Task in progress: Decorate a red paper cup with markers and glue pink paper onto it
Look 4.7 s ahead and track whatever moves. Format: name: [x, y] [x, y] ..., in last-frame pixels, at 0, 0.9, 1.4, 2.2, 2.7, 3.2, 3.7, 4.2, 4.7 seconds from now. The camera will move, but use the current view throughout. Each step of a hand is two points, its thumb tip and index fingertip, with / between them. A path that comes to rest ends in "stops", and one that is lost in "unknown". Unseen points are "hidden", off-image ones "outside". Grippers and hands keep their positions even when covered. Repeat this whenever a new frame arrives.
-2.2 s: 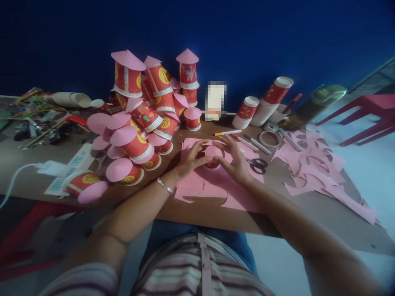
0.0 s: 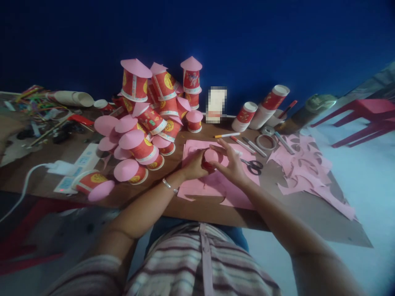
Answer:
left hand: [216, 171]/[214, 152] [216, 173]/[213, 147] [210, 151]/[211, 145] [210, 152]/[211, 146] [207, 151]/[208, 144] [210, 153]/[210, 145] [211, 156]/[210, 146] [206, 150]/[208, 145] [217, 168]/[210, 151]
right hand: [209, 163]/[216, 139] [220, 161]/[231, 137] [216, 162]/[225, 141] [223, 153]/[227, 138] [225, 156]/[231, 137] [220, 159]/[224, 138] [213, 165]/[221, 138] [214, 164]/[222, 140] [228, 152]/[232, 139]

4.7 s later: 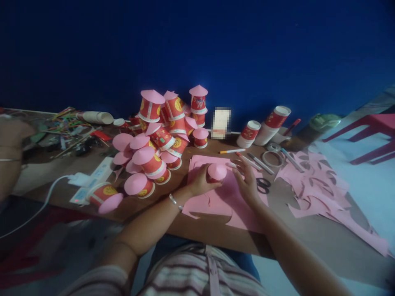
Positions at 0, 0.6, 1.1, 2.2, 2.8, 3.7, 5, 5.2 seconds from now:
small red paper cup with pink cone roof: [216, 173] [214, 168] [208, 147] [197, 148] [198, 147] [197, 148] [194, 146] [194, 146]
left hand: [222, 184]/[216, 167] [221, 180]/[213, 164] [204, 165]/[198, 167] [210, 170]/[201, 175] [195, 156]/[192, 154] [193, 155]/[190, 152] [204, 161]/[201, 162] [208, 164]/[205, 165]
right hand: [233, 169]/[237, 155] [215, 178]/[216, 167] [207, 157]/[211, 144] [198, 157]/[200, 145] [196, 155]/[200, 145] [197, 156]/[198, 145] [199, 155]/[199, 143] [203, 158]/[201, 149]

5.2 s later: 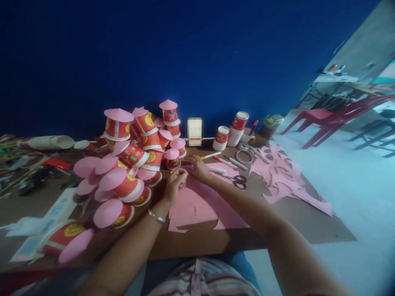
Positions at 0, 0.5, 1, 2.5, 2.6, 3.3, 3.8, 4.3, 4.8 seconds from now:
roll of tape: [244, 156] [244, 156] [244, 156] [245, 156] [240, 159] [191, 188] [189, 188] stops
left hand: [188, 174]/[186, 176] [200, 189]/[203, 180] [205, 196]/[203, 177] [191, 208]/[191, 188] [190, 207]/[190, 187] [177, 193]/[178, 184] [178, 194]/[177, 184] [179, 196]/[178, 185] [171, 195]/[177, 183]
right hand: [185, 168]/[181, 159] [209, 183]/[203, 175] [215, 188]/[207, 181] [239, 162]/[235, 159] unknown

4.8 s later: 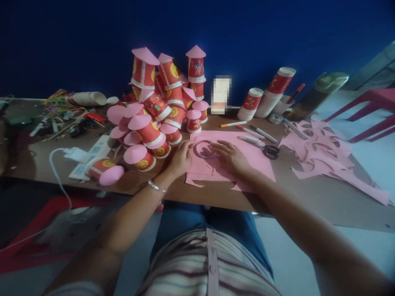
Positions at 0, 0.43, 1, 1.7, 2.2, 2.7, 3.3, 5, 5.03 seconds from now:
white marker with yellow cap: [233, 124] [233, 124] [233, 124] [233, 124] [233, 124] [233, 124] [224, 118] [243, 129] [243, 129]
right hand: [219, 154]/[208, 147] [225, 150]/[219, 146] [222, 151]/[214, 147] [230, 149]/[223, 147] unknown

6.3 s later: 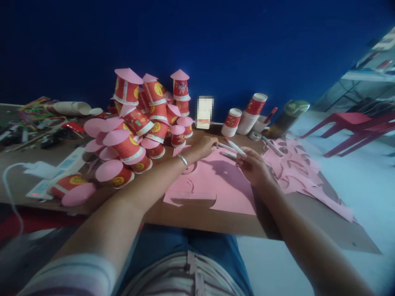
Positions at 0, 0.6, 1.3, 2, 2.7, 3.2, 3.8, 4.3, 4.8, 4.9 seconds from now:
white pen: [243, 158] [242, 153] [235, 158] [233, 159] [233, 160] [229, 158] [198, 141] [194, 143] [199, 145] [202, 146]
left hand: [215, 148]/[217, 148] [201, 162]/[203, 163] [188, 172]/[183, 155] stops
right hand: [240, 154]/[240, 151] [245, 154]/[249, 156] [239, 154]/[237, 155] [236, 155]/[234, 157] [235, 155]/[234, 159] [232, 154]/[232, 158] [191, 137]/[198, 141] [187, 140]/[194, 143] [194, 143]/[199, 146] [196, 144]/[202, 148]

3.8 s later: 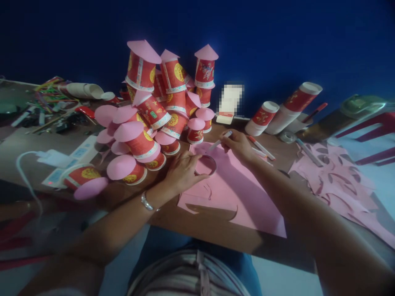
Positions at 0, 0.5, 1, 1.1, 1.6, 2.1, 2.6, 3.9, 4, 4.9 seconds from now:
roll of tape: [205, 165] [205, 165] [205, 166] [205, 165] [204, 165] [203, 164] [203, 165] [200, 157] [202, 162] [202, 166]
white pen: [221, 140] [215, 141] [222, 145] [225, 146] [231, 172] [222, 188] [239, 183] [235, 194] stops
left hand: [206, 175]/[202, 157] [206, 175]/[201, 156] [206, 176]/[202, 156] [206, 175]/[203, 156] [204, 174]/[202, 156] [205, 174]/[202, 156] [204, 174]/[202, 157] [204, 168]/[196, 145] [206, 174]/[202, 151] [203, 175]/[206, 156]
right hand: [215, 135]/[221, 139] [208, 138]/[214, 141] [216, 142]/[221, 146] [220, 144]/[225, 148] [228, 171]/[227, 172] [223, 191]/[217, 190] [236, 188]/[232, 187] [235, 201]/[229, 198] stops

